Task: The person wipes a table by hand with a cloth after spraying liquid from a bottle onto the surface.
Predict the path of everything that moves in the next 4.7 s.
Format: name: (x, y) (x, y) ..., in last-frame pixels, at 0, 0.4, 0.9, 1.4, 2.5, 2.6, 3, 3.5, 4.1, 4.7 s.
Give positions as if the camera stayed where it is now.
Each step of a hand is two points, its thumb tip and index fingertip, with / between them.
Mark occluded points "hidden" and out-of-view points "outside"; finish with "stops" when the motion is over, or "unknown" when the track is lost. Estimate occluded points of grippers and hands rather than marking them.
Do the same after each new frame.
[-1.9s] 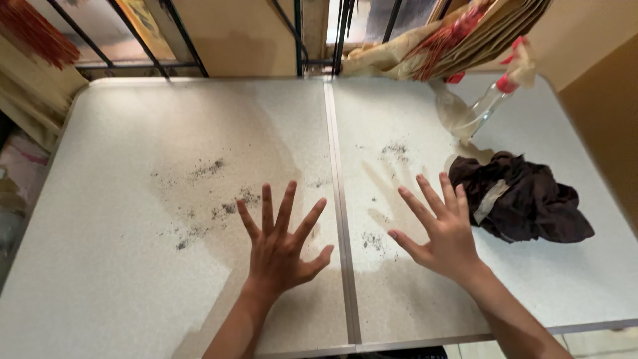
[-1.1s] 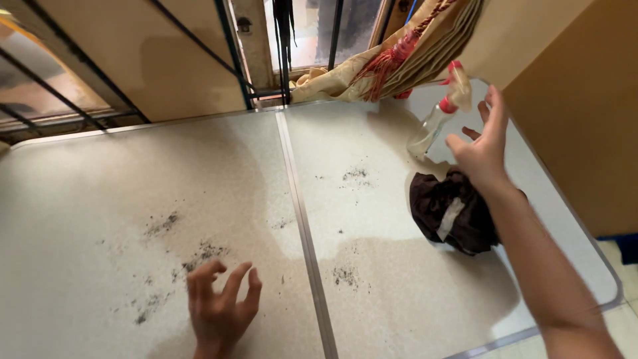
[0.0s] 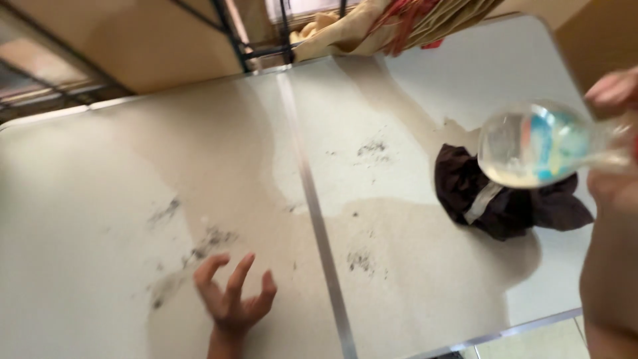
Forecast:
clear spray bottle with red nozzle: (453, 193) (452, 247) (475, 297) (474, 296) (474, 278) (468, 274) (450, 261) (452, 262) (494, 310) (483, 330)
left hand: (262, 271)/(248, 257) (263, 274)/(251, 265) (257, 281)/(248, 277) (261, 284)/(252, 281) (274, 289)/(262, 284) (276, 293)/(262, 285) (276, 295)/(261, 286) (277, 295)/(263, 286) (284, 298)/(271, 285) (288, 298)/(275, 290)

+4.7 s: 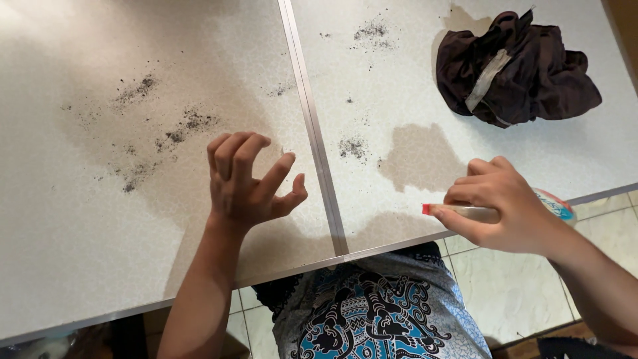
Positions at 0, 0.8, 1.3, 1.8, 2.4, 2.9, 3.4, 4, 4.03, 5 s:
clear spray bottle with red nozzle: (485, 214) (475, 206) (417, 205) (395, 164) (462, 115) (422, 49) (432, 13) (435, 22) stops
dark brown cloth: (514, 72) (514, 72) (514, 72) (514, 72) (514, 72) (514, 72) (514, 72) (514, 72) (514, 72) (502, 190)
left hand: (298, 172)/(286, 160) (302, 180)/(291, 171) (276, 166)/(268, 162) (265, 159)/(261, 158) (271, 161)/(266, 164) (273, 166)/(268, 164) (277, 166)/(275, 158) (283, 171)/(279, 164) (283, 172)/(279, 164) (300, 181)/(292, 179)
right hand: (431, 220)/(440, 211) (423, 216)/(429, 205) (363, 225)/(376, 210) (341, 184)/(350, 174) (402, 123)/(406, 112) outside outside (440, 27)/outside (440, 32)/outside (454, 210)/(469, 195)

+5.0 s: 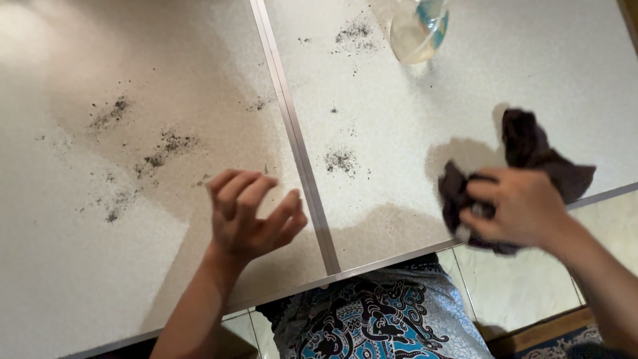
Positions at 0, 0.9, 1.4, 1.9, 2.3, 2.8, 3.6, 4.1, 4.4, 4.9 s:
dark brown cloth: (508, 189) (415, 223) (467, 202) (469, 172) (474, 169) (452, 219) (491, 101) (492, 166) (499, 168) (562, 85)
left hand: (299, 196)/(291, 195) (304, 185)/(295, 184) (307, 190)/(301, 188) (306, 188)/(298, 186) (305, 188)/(298, 185) (305, 189)/(310, 154) (306, 174)/(302, 146) (300, 169)/(297, 145) (295, 167)/(294, 144) (299, 163)/(295, 142)
right hand: (459, 210)/(474, 195) (371, 263)/(367, 242) (417, 206)/(427, 192) (424, 181)/(432, 168) (430, 171)/(454, 140) (400, 223)/(420, 217) (436, 123)/(453, 116) (414, 205)/(434, 149) (434, 188)/(444, 161) (503, 101)/(516, 89)

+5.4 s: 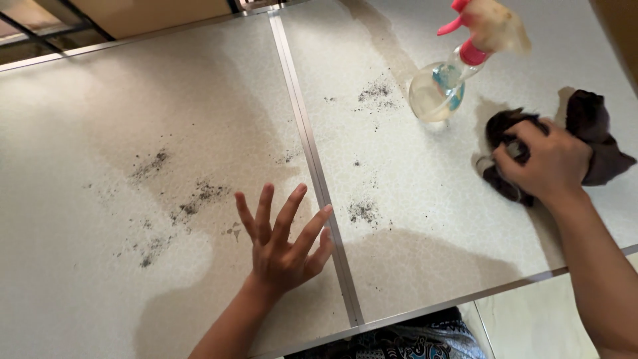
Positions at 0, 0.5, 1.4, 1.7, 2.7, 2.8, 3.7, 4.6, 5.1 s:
dark brown cloth: (550, 150) (506, 241) (524, 194) (521, 195) (523, 174) (522, 166) (506, 207) (499, 223) (550, 147)
left hand: (325, 228)/(328, 214) (322, 228)/(325, 223) (324, 229)/(327, 226) (325, 229)/(326, 227) (321, 233)/(322, 225) (321, 233)/(322, 225) (325, 234)/(321, 231) stops
right hand: (498, 148)/(513, 141) (460, 257)/(465, 239) (472, 191)/(485, 184) (469, 190)/(483, 183) (470, 181)/(484, 164) (470, 172)/(484, 156) (454, 214)/(468, 199) (450, 233)/(459, 220) (496, 147)/(502, 122)

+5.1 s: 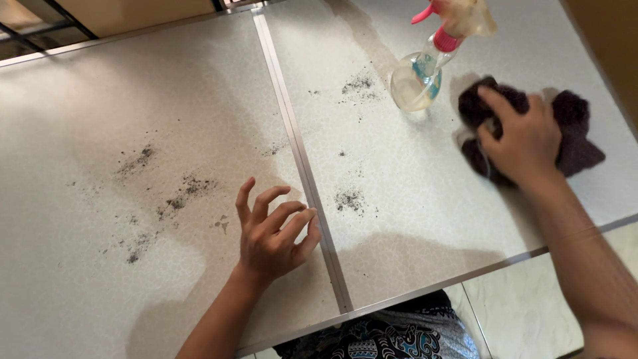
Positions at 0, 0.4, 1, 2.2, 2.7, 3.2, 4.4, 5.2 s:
dark brown cloth: (528, 132) (526, 113) (511, 129) (432, 268) (492, 192) (510, 127) (477, 236) (407, 260)
left hand: (313, 217)/(313, 217) (310, 214)/(309, 212) (308, 213)/(307, 214) (299, 213)/(293, 217) (302, 214)/(297, 217) (308, 216)/(305, 213) (308, 221)/(301, 225) (305, 225)/(297, 227)
right hand: (478, 134)/(483, 110) (485, 113)/(487, 106) (471, 131)/(477, 122) (381, 304)/(388, 298) (453, 203)/(461, 193) (471, 122)/(477, 118) (436, 265)/(443, 242) (361, 294)/(355, 270)

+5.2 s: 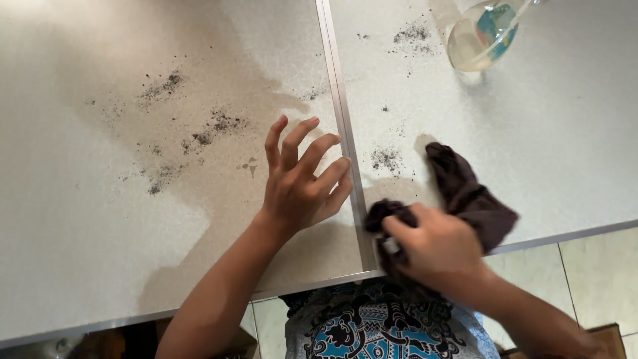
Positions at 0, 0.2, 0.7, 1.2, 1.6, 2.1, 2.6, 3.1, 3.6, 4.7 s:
dark brown cloth: (444, 221) (481, 214) (604, 176) (583, 202) (569, 199) (505, 223) (538, 158) (523, 206) (587, 129) (506, 200)
left hand: (346, 170)/(339, 170) (346, 168)/(341, 170) (351, 170)/(348, 169) (353, 171)/(353, 169) (353, 171)/(351, 171) (349, 172)/(345, 171) (350, 173)/(347, 171) (351, 173)/(348, 172) (353, 175)/(352, 173) (344, 170)/(350, 166)
right hand: (388, 248)/(386, 224) (427, 227)/(433, 208) (574, 162)/(599, 153) (520, 178)/(548, 174) (508, 187)/(523, 173) (432, 249)/(439, 225) (466, 159)/(484, 145) (459, 228)/(464, 206) (530, 118)/(547, 104) (440, 237)/(443, 224)

